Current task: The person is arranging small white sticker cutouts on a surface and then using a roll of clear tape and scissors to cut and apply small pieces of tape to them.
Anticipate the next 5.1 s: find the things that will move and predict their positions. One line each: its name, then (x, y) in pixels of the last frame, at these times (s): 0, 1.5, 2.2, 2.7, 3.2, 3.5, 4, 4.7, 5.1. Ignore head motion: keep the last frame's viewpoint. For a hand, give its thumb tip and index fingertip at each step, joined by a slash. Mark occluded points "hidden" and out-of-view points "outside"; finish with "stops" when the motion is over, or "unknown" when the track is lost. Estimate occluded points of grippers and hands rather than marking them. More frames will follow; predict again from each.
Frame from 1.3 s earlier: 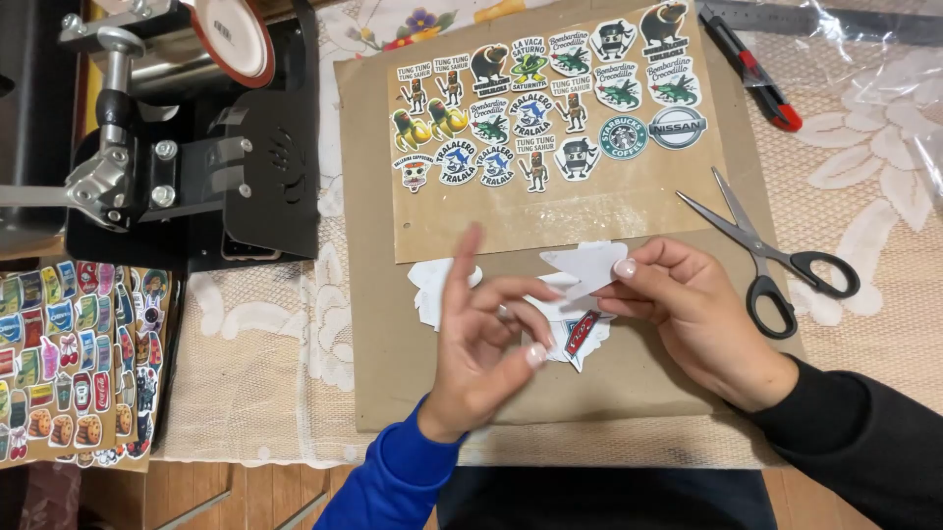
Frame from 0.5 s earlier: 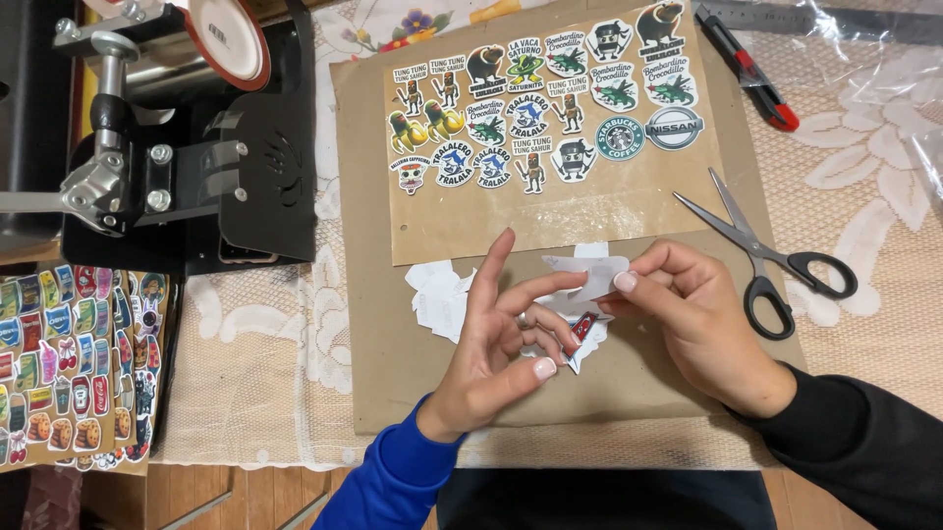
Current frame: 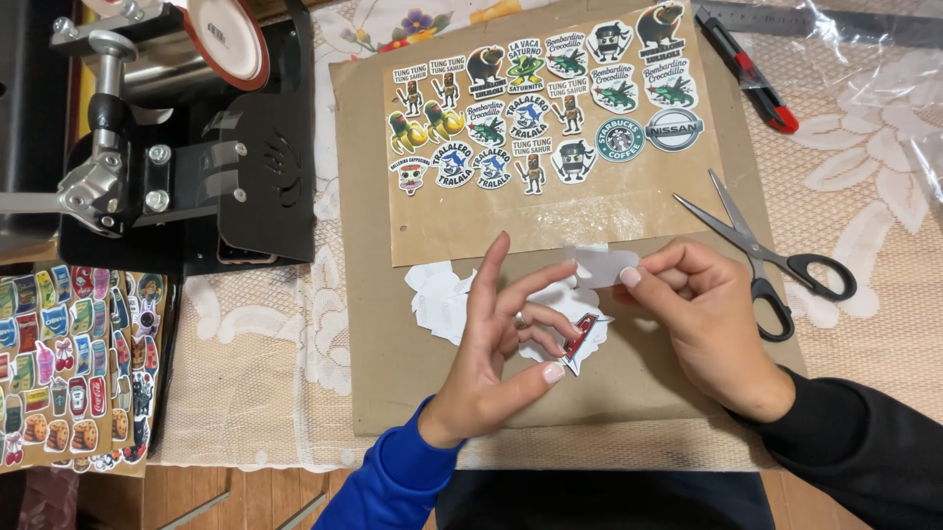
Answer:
pointed white sticker cutout: (604, 266) (575, 317) (575, 315) (575, 316) (566, 325) (530, 313) hidden hidden hidden
red logo sticker with white back: (581, 337) (581, 337) (581, 337) (581, 337) (581, 337) (581, 337) (565, 348) (569, 314) (599, 306)
left hand: (562, 364)/(504, 238) (541, 317)/(517, 257) (561, 324)/(498, 234) (551, 322)/(504, 233) (573, 334)/(499, 231) (518, 313)/(454, 224) (549, 377)/(539, 301) (563, 333)/(564, 323) (567, 321)/(573, 313)
right hand: (629, 274)/(631, 281) (587, 309)/(587, 310) (588, 302)/(580, 296) (594, 299)/(581, 289) (585, 312)/(573, 302) (595, 296)/(583, 273) (577, 354)/(561, 320) (590, 314)/(573, 289) (600, 299)/(584, 278)

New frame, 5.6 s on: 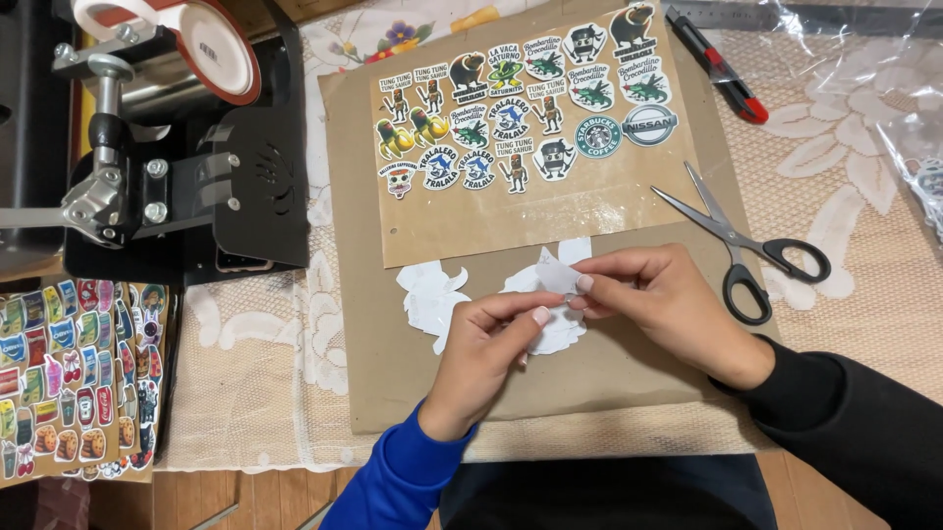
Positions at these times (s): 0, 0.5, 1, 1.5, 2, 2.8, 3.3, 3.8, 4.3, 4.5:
red logo sticker with white back: (558, 275) (560, 272) (564, 282) (560, 272) (563, 268) (571, 269) (545, 302) (561, 315) (546, 305) (557, 299)
left hand: (545, 316)/(560, 298) (545, 312)/(558, 287) (546, 324)/(561, 294) (546, 319)/(563, 291) (547, 319)/(563, 287) (542, 311)/(568, 287) (534, 313)/(522, 299) (536, 309)/(549, 300) (539, 305)/(511, 251) (540, 296)/(498, 244)
right hand: (578, 284)/(565, 268) (579, 288)/(568, 270) (585, 282)/(576, 264) (581, 284)/(570, 267) (585, 286)/(576, 265) (583, 284)/(578, 268) (568, 308)/(566, 276) (578, 298)/(578, 278) (592, 288)/(594, 278) (589, 301)/(585, 298)

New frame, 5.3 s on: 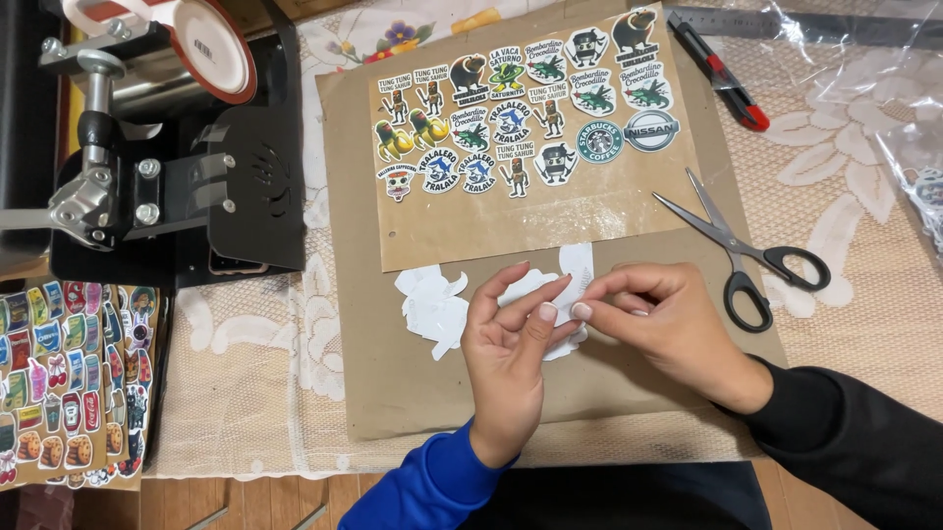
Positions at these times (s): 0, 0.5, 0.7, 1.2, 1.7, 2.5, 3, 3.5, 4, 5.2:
red logo sticker with white back: (567, 299) (569, 300) (565, 303) (548, 305) (414, 311) (430, 311) (430, 311) (430, 311) hidden hidden
small strip of clear tape: hidden hidden hidden hidden (575, 278) (582, 279) (579, 285) (575, 297) (569, 313) (507, 269)
left hand: (547, 307)/(528, 271) (551, 319)/(522, 283) (543, 304)/(513, 263) (535, 312)/(501, 264) (401, 314)/(388, 298) (172, 210)/(175, 220) (204, 262)/(205, 256) (534, 316)/(543, 334) (515, 287)/(495, 240) (504, 274)/(501, 269)
right hand: (577, 309)/(582, 309) (578, 305)/(600, 275) (583, 289)/(582, 298) (579, 288)/(571, 306) (590, 272)/(579, 275) (596, 270)/(583, 274) (592, 280)/(582, 281) (586, 336)/(551, 333) (577, 317)/(576, 309) (759, 305)/(755, 248)

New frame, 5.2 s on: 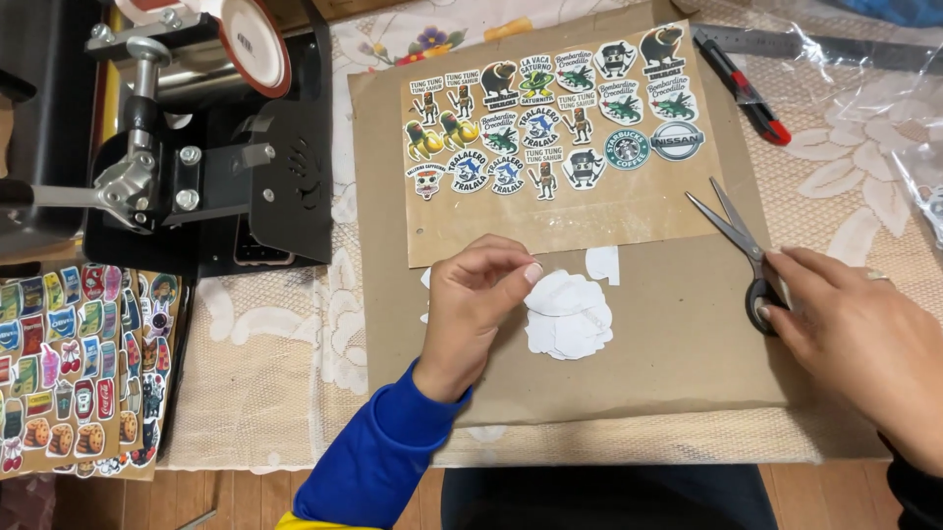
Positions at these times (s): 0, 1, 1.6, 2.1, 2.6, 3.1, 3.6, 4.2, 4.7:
black-handled scissors: (756, 253) (649, 406) (654, 382) (656, 352) (658, 348) (656, 347) (680, 342) (751, 246) (751, 246)
small strip of clear tape: (542, 266) (613, 312) (596, 324) (570, 297) (539, 264) (572, 294) (574, 299) (580, 295) (608, 275)
left hand: (539, 271)/(536, 267) (584, 331)/(591, 325) (589, 322)/(585, 320) (566, 297)/(515, 200) (530, 265)/(471, 185) (570, 294)/(534, 206) (563, 296)/(527, 224) (573, 299)/(528, 208) (561, 290)/(508, 207)
right hand: (777, 313)/(773, 258) (611, 461)/(628, 412) (610, 422)/(636, 389) (666, 352)/(670, 332) (685, 344)/(669, 330) (651, 350)/(660, 329) (671, 376)/(670, 322) (617, 323)/(604, 279) (615, 269)/(614, 276)

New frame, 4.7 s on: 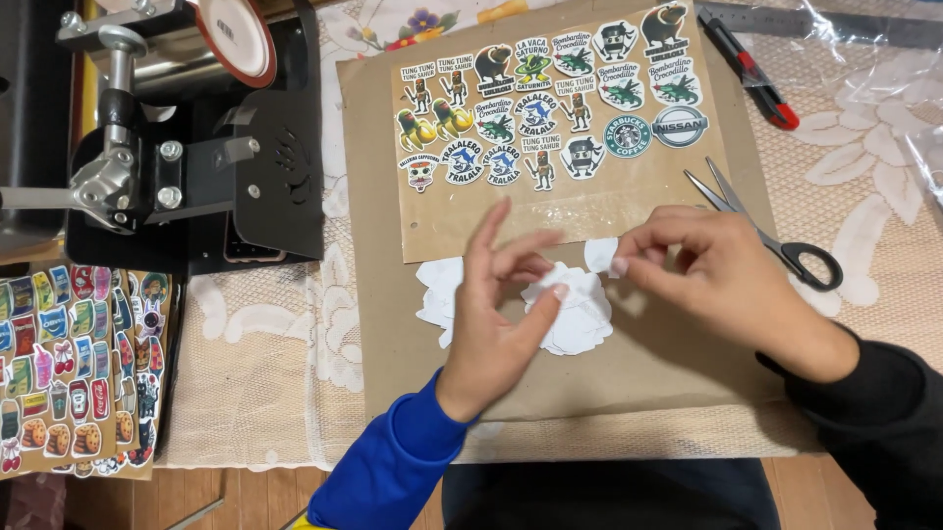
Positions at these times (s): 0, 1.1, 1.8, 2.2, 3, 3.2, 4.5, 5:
rounded white sticker cutout with tab: (601, 255) (601, 255) (657, 388) (610, 324) (601, 305) (598, 295) stops
left hand: (559, 288)/(503, 202) (552, 278)/(509, 208) (563, 311)/(551, 218) (583, 313)/(567, 227) (591, 326)/(556, 223) (586, 316)/(547, 218) (579, 299)/(542, 232) (581, 306)/(540, 235)
right hand: (616, 265)/(615, 271) (622, 273)/(625, 264) (704, 439)/(666, 410) (637, 393)/(633, 380) (621, 294)/(632, 215) (624, 292)/(649, 215) (603, 315)/(605, 317) (601, 300)/(605, 305)

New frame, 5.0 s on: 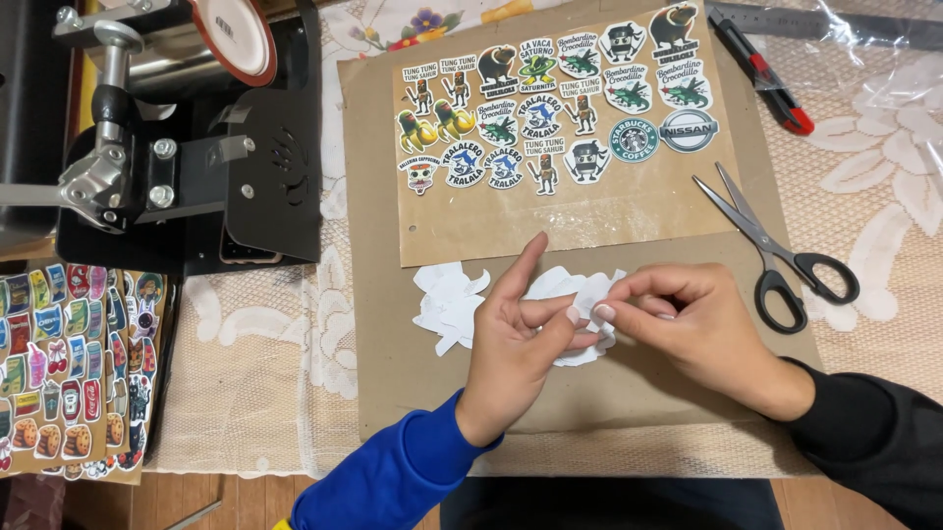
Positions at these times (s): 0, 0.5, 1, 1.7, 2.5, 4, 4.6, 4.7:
black-handled scissors: (768, 247) (768, 247) (768, 247) (768, 247) (768, 247) (815, 277) (667, 436) (666, 434)
rounded white sticker cutout with tab: (592, 300) (594, 298) (592, 295) (449, 295) (455, 295) hidden hidden hidden
small strip of clear tape: hidden hidden hidden (606, 278) (615, 298) (584, 302) (621, 326) (620, 326)
left hand: (580, 313)/(539, 239) (581, 316)/(548, 249) (572, 311)/(525, 236) (463, 317)/(450, 254) (567, 313)/(548, 223) (572, 321)/(572, 314) (592, 356)/(604, 343) (588, 354)/(604, 341)
right hand: (601, 308)/(606, 313) (604, 301)/(611, 308) (610, 288)/(609, 295) (627, 274)/(612, 276) (623, 303)/(625, 293) (825, 313)/(825, 253) (619, 491)/(638, 432) (619, 486)/(639, 430)

